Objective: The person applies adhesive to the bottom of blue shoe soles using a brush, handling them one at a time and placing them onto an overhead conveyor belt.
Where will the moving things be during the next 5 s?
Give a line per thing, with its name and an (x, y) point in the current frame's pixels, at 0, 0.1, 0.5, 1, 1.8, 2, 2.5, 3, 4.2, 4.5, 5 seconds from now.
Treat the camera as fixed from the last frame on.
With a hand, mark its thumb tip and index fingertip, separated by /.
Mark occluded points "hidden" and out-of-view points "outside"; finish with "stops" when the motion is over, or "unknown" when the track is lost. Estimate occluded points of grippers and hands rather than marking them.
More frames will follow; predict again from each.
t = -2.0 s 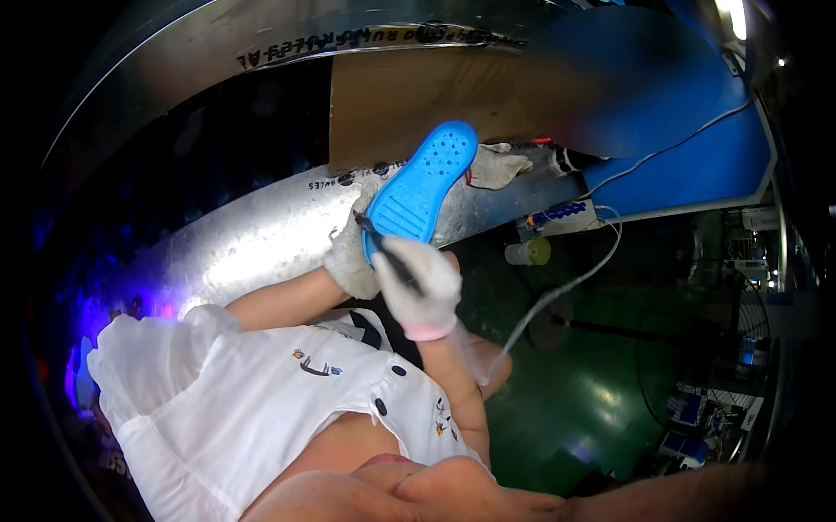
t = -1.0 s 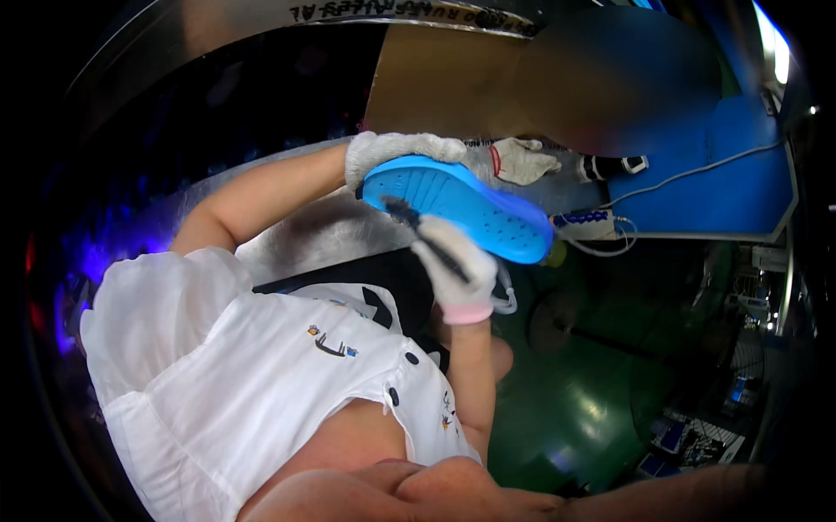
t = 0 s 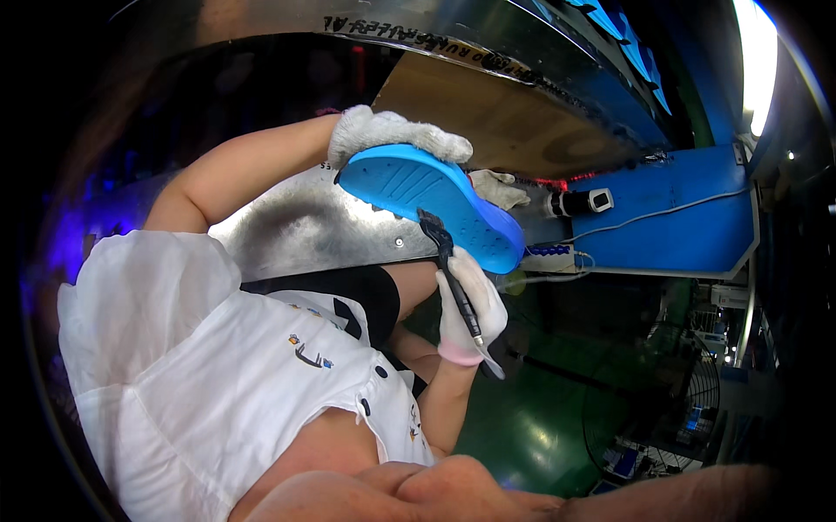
black adhesive brush with hose: (452, 277) (427, 285) (481, 268) (468, 282) (439, 268) (449, 271) (485, 288) (471, 287) (430, 253) (417, 266) (435, 258)
blue shoe sole: (431, 202) (424, 200) (426, 166) (358, 25) outside stops
blue shoe sole: hidden hidden hidden hidden hidden hidden (342, 46) (397, 203) (428, 211) (432, 197) (432, 191)
left hand: (431, 172)/(465, 155) (417, 170)/(459, 149) (413, 140)/(442, 138) outside/(367, 10) unknown
right hand: (439, 273)/(453, 260) (423, 286)/(427, 268) (464, 272)/(482, 258) (443, 287)/(468, 277) (424, 274)/(441, 257) (435, 276)/(450, 260) (482, 284)/(488, 274) (475, 283)/(478, 276) (425, 250)/(439, 241) (408, 260)/(423, 251) (420, 256)/(434, 249)

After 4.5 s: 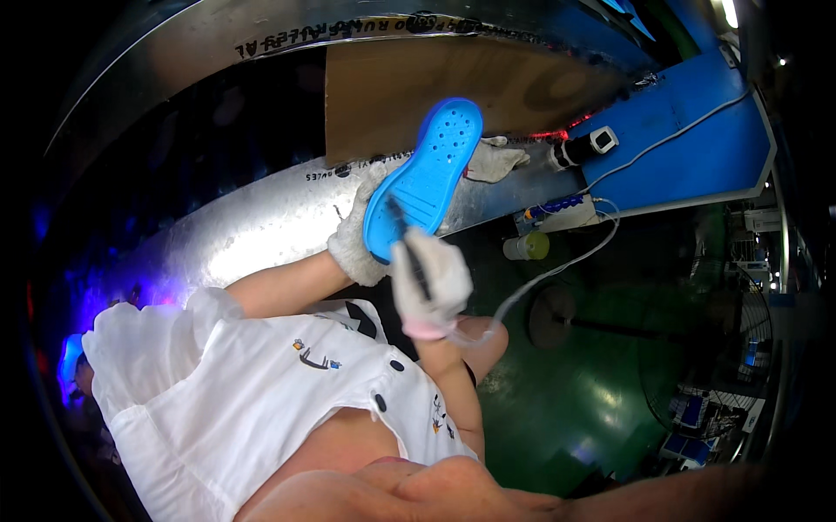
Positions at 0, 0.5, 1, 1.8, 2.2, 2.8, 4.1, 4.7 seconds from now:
black adhesive brush with hose: (410, 251) (431, 239) (406, 262) (434, 274) (440, 284) (423, 261) (451, 251) (504, 260)
blue shoe sole: (423, 179) (419, 173) (433, 216) (434, 204) (432, 187) (413, 170) hidden hidden
left hand: (371, 165)/(422, 171) (371, 152)/(426, 180) (405, 178)/(423, 190) (420, 177)/(435, 183) (422, 138)/(431, 163) (359, 133)/(420, 171) unknown
right hand: (401, 247)/(412, 234) (415, 240)/(427, 230) (393, 268)/(398, 250) (421, 275)/(425, 256) (435, 279)/(433, 259) (412, 261)/(420, 247) (443, 256)/(451, 239) (499, 262)/(506, 252)

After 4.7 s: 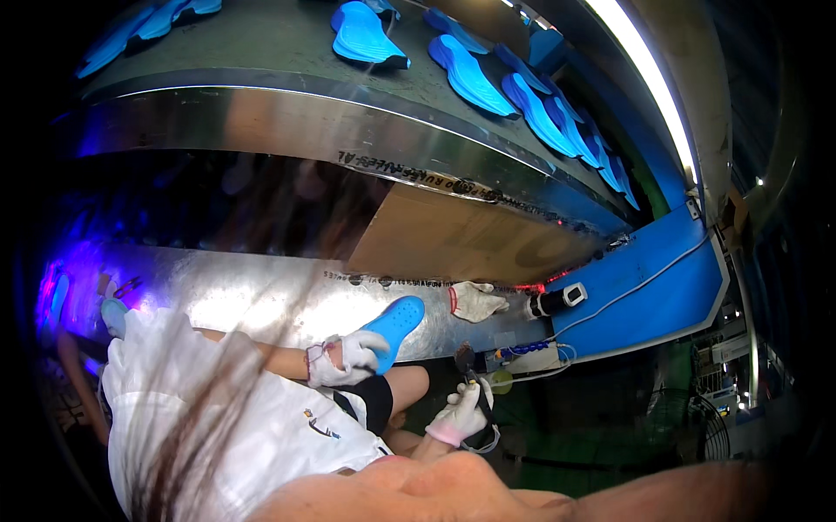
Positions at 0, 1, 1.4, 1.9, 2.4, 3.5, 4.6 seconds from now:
black adhesive brush with hose: (475, 385) (412, 370) (469, 356) (399, 363) (413, 369) (411, 384) (427, 366)
blue shoe sole: (388, 333) (411, 318) (427, 330) (421, 313) (431, 321) (425, 323) (443, 284)
left hand: (366, 376)/(375, 368) (385, 298)/(420, 321) (390, 303)/(438, 342) (379, 288)/(426, 316) (417, 269)/(438, 309) (382, 329)/(438, 283) (390, 241)/(429, 277)
right hand: (472, 386)/(478, 379) (402, 363)/(414, 353) (456, 346)/(468, 343) (393, 361)/(406, 351) (407, 368)/(413, 358) (411, 383)/(409, 367) (408, 368)/(425, 359)

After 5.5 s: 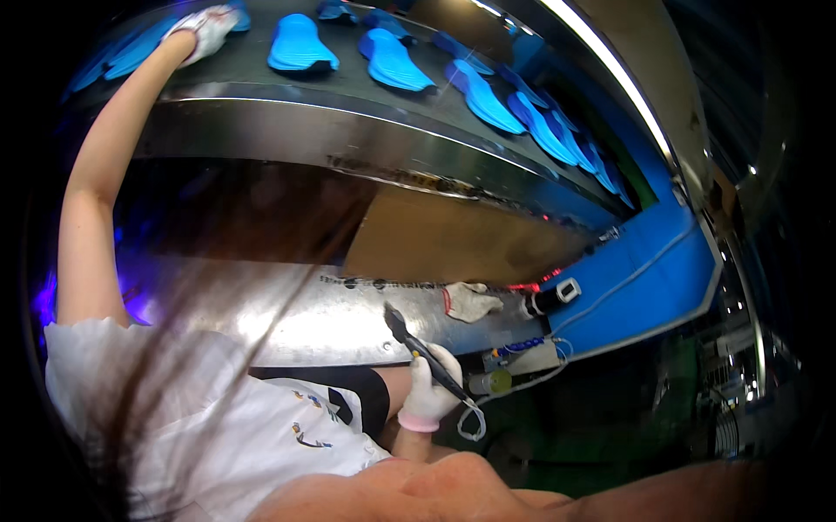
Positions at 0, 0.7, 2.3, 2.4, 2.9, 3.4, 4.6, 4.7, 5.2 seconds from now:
black adhesive brush with hose: (426, 355) (457, 363) (453, 340) (398, 346) (430, 346) (396, 362) (420, 365) (413, 375) (427, 371)
blue shoe sole: (232, 17) (344, 124) (418, 314) (417, 305) (417, 295) (417, 328) (414, 312) (415, 313) (415, 293)
left hand: (227, 19)/(227, 19) (328, 302)/(341, 282) (378, 298)/(417, 321) (374, 292)/(419, 309) (384, 271)/(425, 301) (404, 278)/(419, 299) (385, 307)/(420, 285) (378, 305)/(414, 278) (397, 254)/(418, 273)
right hand: (415, 359)/(429, 345) (451, 361)/(458, 356) (427, 334)/(439, 330) (397, 337)/(402, 327) (416, 343)/(427, 336) (387, 366)/(393, 351) (418, 367)/(418, 351) (414, 378)/(416, 361) (414, 374)/(423, 359)

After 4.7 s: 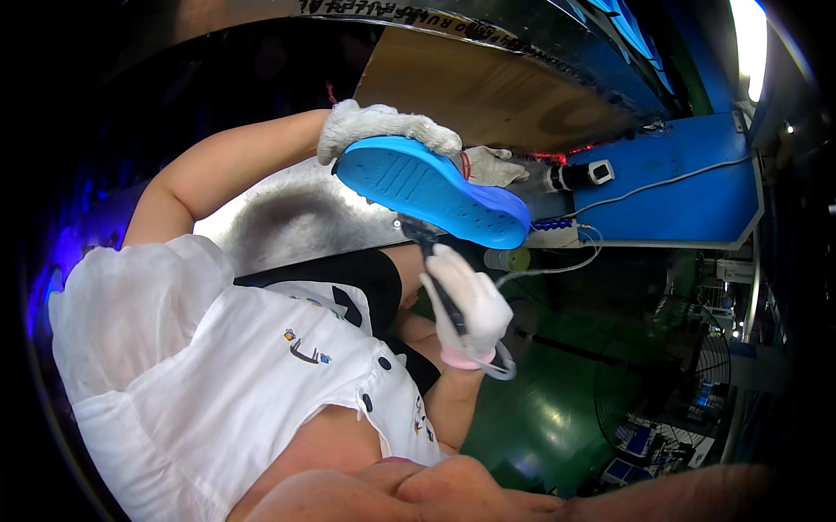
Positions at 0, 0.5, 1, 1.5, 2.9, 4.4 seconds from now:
black adhesive brush with hose: (435, 274) (452, 270) (491, 273) (452, 248) (449, 205) (433, 236)
blue shoe sole: (434, 191) (438, 171) (343, 14) hidden hidden hidden
blue shoe sole: hidden hidden hidden hidden (408, 207) (442, 190)
left hand: (387, 182)/(432, 147) (414, 121)/(440, 144) outside/(373, 19) unknown
right hand: (435, 276)/(438, 259) (436, 273)/(448, 257) (476, 280)/(496, 265) (436, 254)/(454, 237) (431, 213)/(440, 215) (412, 239)/(424, 227)

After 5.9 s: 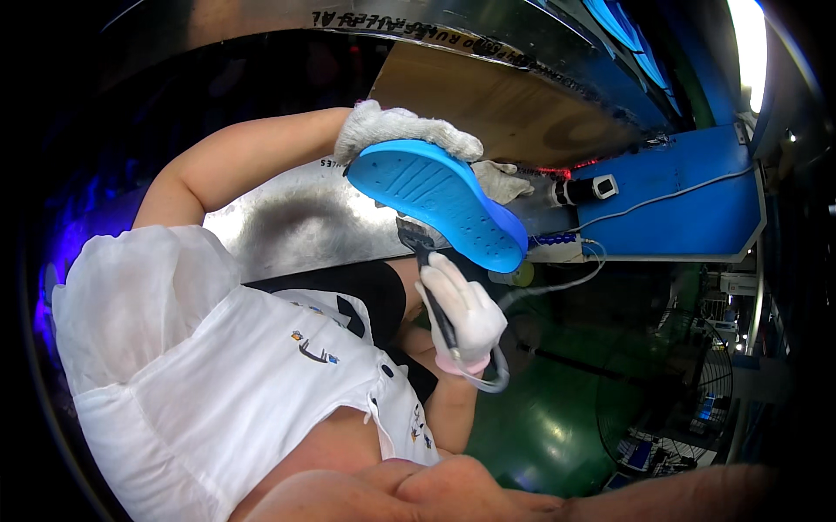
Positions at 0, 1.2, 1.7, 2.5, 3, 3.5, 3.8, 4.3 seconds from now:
black adhesive brush with hose: (432, 290) (472, 278) (471, 263) (480, 269) (510, 257) (465, 250) (427, 233) (490, 251)
blue shoe sole: hidden hidden hidden hidden (392, 201) (411, 195) (422, 194) (447, 209)
left hand: (468, 145)/(475, 175) (540, 42)/(551, 27) unknown
right hand: (427, 289)/(430, 271) (451, 280)/(469, 265) (455, 269)/(470, 255) (476, 269)/(481, 256) (514, 257)/(513, 251) (472, 247)/(470, 244) (420, 232)/(432, 227) (471, 247)/(484, 242)

